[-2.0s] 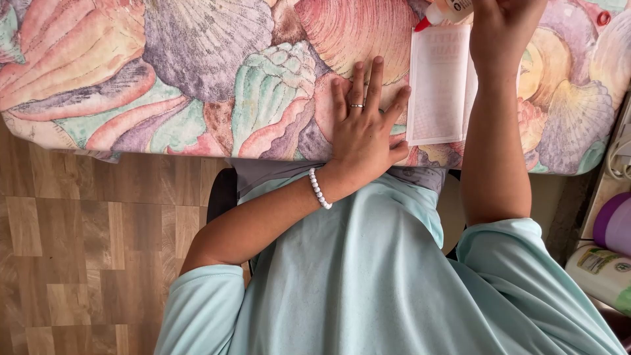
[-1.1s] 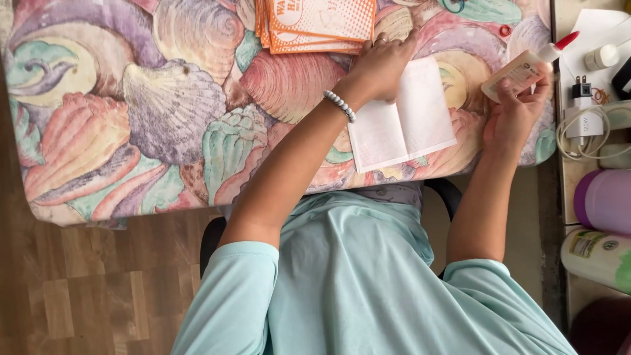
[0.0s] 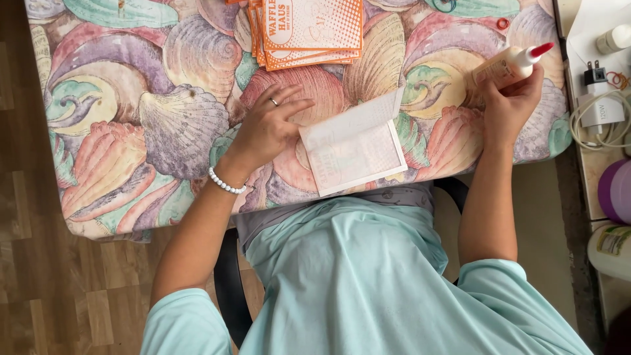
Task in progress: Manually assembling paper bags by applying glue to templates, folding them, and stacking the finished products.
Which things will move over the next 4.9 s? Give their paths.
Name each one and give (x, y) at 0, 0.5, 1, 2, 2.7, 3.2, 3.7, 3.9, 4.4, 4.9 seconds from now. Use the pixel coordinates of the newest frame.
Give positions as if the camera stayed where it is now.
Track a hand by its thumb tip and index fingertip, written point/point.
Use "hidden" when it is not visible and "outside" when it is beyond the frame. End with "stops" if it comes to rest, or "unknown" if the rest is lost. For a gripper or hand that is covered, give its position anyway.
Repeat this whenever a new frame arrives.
white glue bottle with red tip: (505, 68) (512, 58) (489, 53) (484, 59) stops
orange and white paper bag: (355, 148) (361, 156) (365, 165) (365, 149) (362, 152) (356, 148) (351, 142) (351, 138) stops
left hand: (301, 127)/(303, 134) (343, 146)/(354, 136) (374, 156)/(369, 114) (339, 142)/(326, 112) (328, 125)/(324, 121) (319, 120)/(318, 119) (310, 129)/(307, 129) (308, 129)/(305, 128) (302, 136)/(298, 134) (345, 147)/(310, 90)
right hand: (483, 76)/(513, 60) (488, 77)/(520, 58) (486, 66)/(514, 50) (401, 123)/(464, 67) (401, 121)/(449, 61) (395, 114)/(414, 66) (372, 100)/(378, 98) (373, 97)/(379, 96) (373, 97)/(379, 98) (376, 106)/(384, 106)

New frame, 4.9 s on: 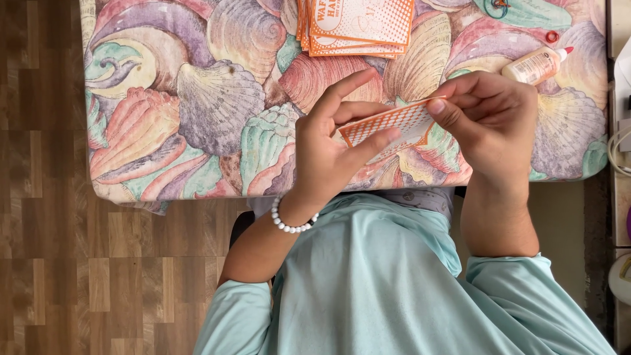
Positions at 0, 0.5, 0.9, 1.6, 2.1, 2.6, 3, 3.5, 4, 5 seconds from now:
orange and white paper bag: (390, 128) (387, 135) (399, 144) (395, 140) (406, 139) (409, 136) (419, 142) (402, 141) (402, 134) (401, 139)
left hand: (398, 136)/(370, 74) (408, 132)/(379, 58) (399, 129)/(366, 61) (383, 154)/(327, 58) (392, 142)/(381, 108) (386, 137)/(381, 137) (386, 136)/(381, 132) (358, 131)/(352, 129) (333, 127)/(325, 123) (322, 135)/(309, 131)
right hand: (428, 100)/(436, 101) (419, 118)/(427, 117) (425, 119)/(433, 118) (412, 120)/(422, 106) (413, 130)/(449, 70) (430, 121)/(461, 82) (411, 134)/(436, 90) (428, 120)/(438, 119) (454, 128)/(488, 63) (478, 115)/(496, 65)

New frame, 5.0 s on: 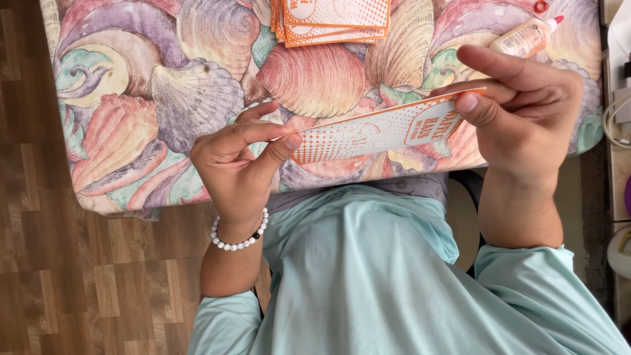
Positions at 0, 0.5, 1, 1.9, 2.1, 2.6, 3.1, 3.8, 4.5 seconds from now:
orange and white paper bag: (380, 131) (389, 121) (398, 130) (394, 115) (393, 113) (393, 115) (386, 109) (351, 109) (354, 107)
left hand: (296, 133)/(282, 130) (307, 126)/(297, 120) (314, 142)/(301, 138) (313, 121)/(300, 94) (312, 119)/(305, 108) (313, 123)/(307, 116) (314, 108)/(310, 102) (322, 101)/(299, 57) (301, 88)/(277, 46)
right hand: (459, 100)/(475, 45) (473, 80)/(478, 58) (498, 93)/(505, 66) (478, 74)/(516, 6) (474, 70)/(501, 15) (473, 71)/(488, 41) (465, 52)/(485, 25) (361, 91)/(364, 90) (448, 69)/(445, 69)

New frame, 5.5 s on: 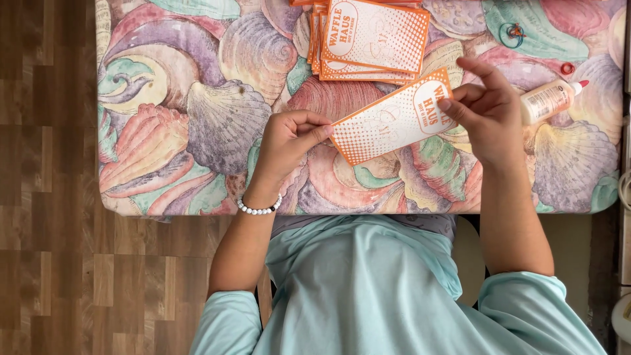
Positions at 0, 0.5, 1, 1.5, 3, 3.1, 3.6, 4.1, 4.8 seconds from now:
orange and white paper bag: (392, 118) (376, 69) (390, 56) (374, 40) hidden hidden hidden hidden hidden
stack of orange and white paper bags: (371, 41) (371, 41) (371, 41) (365, 50) (375, 72) (373, 75) (372, 89) (372, 71) (373, 67)
left hand: (329, 128)/(332, 123) (328, 123)/(327, 122) (329, 119)/(325, 112) (320, 17)/(297, 12) (335, 57)/(329, 22) (334, 61)/(325, 24) (340, 85)/(311, 33) (337, 77)/(310, 16) (337, 45)/(329, 42)
right hand: (439, 105)/(457, 61) (438, 102)/(427, 84) (430, 57)/(424, 42) (412, 9)/outside (399, 73)/(420, 32) (397, 76)/(418, 36) (399, 86)/(443, 21) (401, 78)/(441, 11) (407, 86)/(444, 10)

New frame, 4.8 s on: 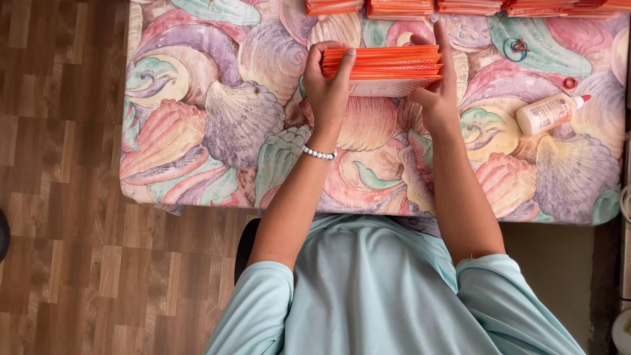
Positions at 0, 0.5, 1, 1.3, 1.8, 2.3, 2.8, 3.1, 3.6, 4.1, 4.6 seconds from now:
stack of orange and white paper bags: (383, 70) (384, 62) (383, 60) (385, 62) (387, 62) (387, 61) (388, 63) (389, 64) (391, 64) (399, 59) (383, 68)
left hand: (350, 50)/(343, 47) (355, 47)/(341, 43) (353, 53)/(340, 40) (356, 53)/(336, 32) (355, 47)/(337, 32) (359, 53)/(333, 29) (367, 59)/(371, 50) (365, 61)/(366, 64) (362, 69)/(364, 68) (361, 29)/(362, 29) (363, 68)/(316, 21)
right hand: (415, 91)/(452, 22) (431, 77)/(463, 23) (429, 57)/(443, 29) (427, 49)/(430, 47) (432, 44)/(436, 40) (425, 47)/(428, 49) (421, 47)/(423, 49) (420, 47)/(421, 47) (436, 28)/(440, 34) (465, 36)/(451, 7) (406, 81)/(464, 27)

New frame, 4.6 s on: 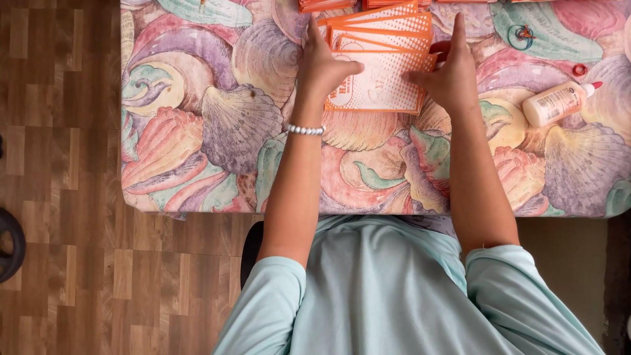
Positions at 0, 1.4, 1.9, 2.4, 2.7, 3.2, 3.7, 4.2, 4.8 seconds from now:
stack of orange and white paper bags: (380, 64) (384, 52) (385, 53) (384, 60) (385, 65) (392, 59) (377, 57) (377, 62) (374, 62)
left hand: (359, 65)/(308, 18) (356, 40)/(335, 18) (355, 40)/(338, 30) (340, 33)/(344, 44) (329, 39)/(346, 35) (403, 72)/(383, 25) (379, 42)/(366, 36) (346, 103)/(389, 14) (346, 109)/(383, 15)
right hand: (404, 76)/(463, 16) (428, 71)/(472, 10) (457, 43)/(458, 5) (424, 68)/(439, 13) (416, 71)/(424, 45) (417, 64)/(422, 51) (417, 48)/(416, 23) (410, 50)/(410, 28) (397, 104)/(386, 0)

